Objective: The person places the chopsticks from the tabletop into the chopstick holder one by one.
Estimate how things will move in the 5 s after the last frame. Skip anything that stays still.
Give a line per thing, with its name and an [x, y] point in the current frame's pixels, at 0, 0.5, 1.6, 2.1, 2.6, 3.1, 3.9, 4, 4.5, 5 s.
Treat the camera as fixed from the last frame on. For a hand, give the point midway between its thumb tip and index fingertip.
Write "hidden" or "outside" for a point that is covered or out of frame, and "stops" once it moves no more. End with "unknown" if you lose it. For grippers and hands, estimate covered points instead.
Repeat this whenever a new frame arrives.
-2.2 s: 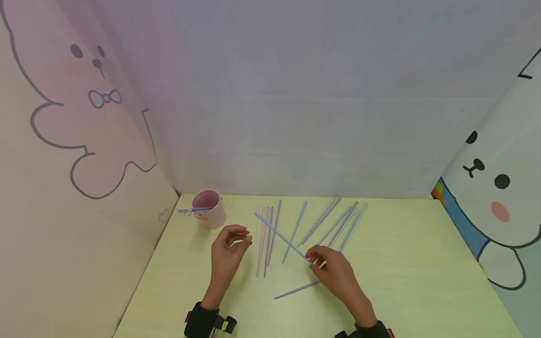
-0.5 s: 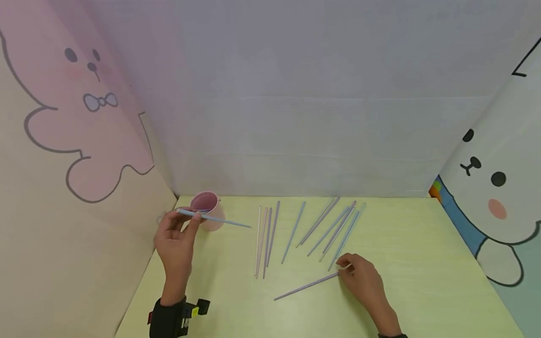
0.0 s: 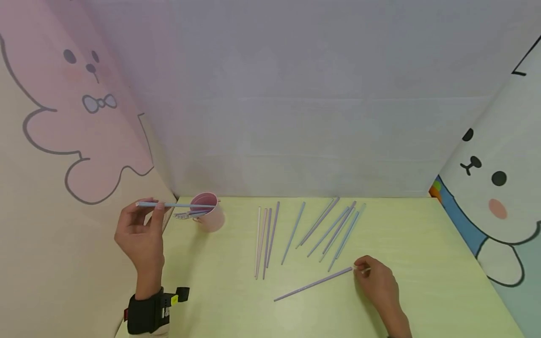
light blue chopstick: [176, 205] [178, 208] [185, 210] [191, 213] [191, 213] [191, 213] hidden hidden hidden hidden
purple chopstick: [313, 284] [313, 284] [317, 284] [325, 284] [344, 275] [344, 275] [374, 278] [376, 278] [379, 275] [366, 263]
left hand: [157, 205] [160, 206] [173, 208] [177, 210] [176, 215] [181, 216] [181, 220] [182, 221] [186, 223] [207, 226]
right hand: [354, 268] [350, 267] [351, 264] [359, 259] [371, 247] [364, 263] [380, 259] [380, 260] [376, 256] [363, 238]

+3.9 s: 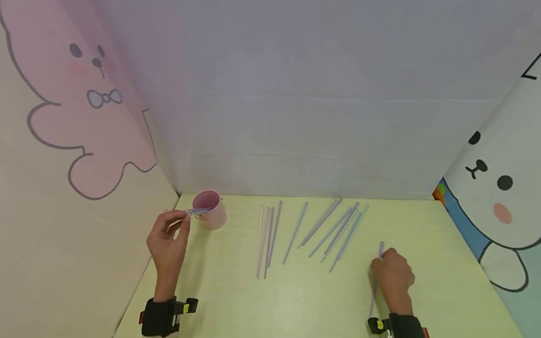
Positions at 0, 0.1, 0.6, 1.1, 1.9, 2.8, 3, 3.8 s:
purple chopstick: [376, 279] [378, 279] [381, 276] [368, 264] [326, 237] [282, 228] [274, 231] hidden
left hand: [185, 217] [186, 218] [190, 220] [211, 224] [248, 233] [262, 232] [264, 234] unknown
right hand: [382, 260] [382, 261] [378, 257] [366, 238] [328, 221] [285, 218] [278, 222] unknown

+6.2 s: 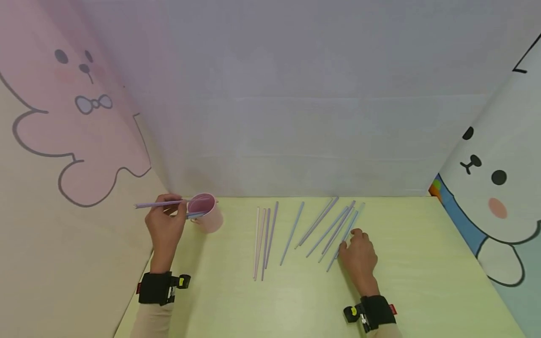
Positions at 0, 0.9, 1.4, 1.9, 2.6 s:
purple chopstick: [172, 203] [189, 208] [189, 215] hidden hidden
pale green chopstick: [353, 228] [361, 232] [369, 236] [371, 241] hidden
right hand: [347, 237] [363, 247] [371, 253] [373, 258] unknown

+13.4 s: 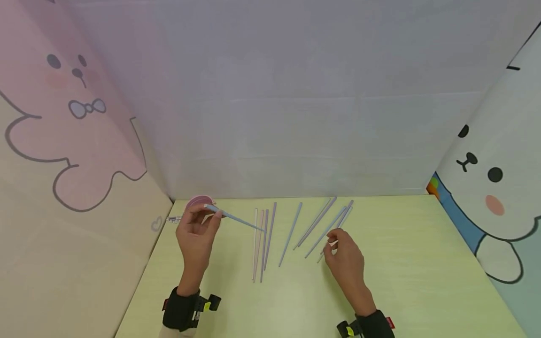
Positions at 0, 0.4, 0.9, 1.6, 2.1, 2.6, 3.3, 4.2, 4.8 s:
light blue chopstick: hidden [199, 207] [173, 205] [193, 205] hidden hidden hidden hidden hidden
pale green chopstick: hidden [334, 234] [334, 234] [334, 234] [335, 234] [338, 232] [355, 236] [363, 241] [352, 231]
right hand: [326, 241] [331, 245] [329, 249] [330, 247] [330, 246] [331, 247] [358, 254] [366, 262] [355, 253]

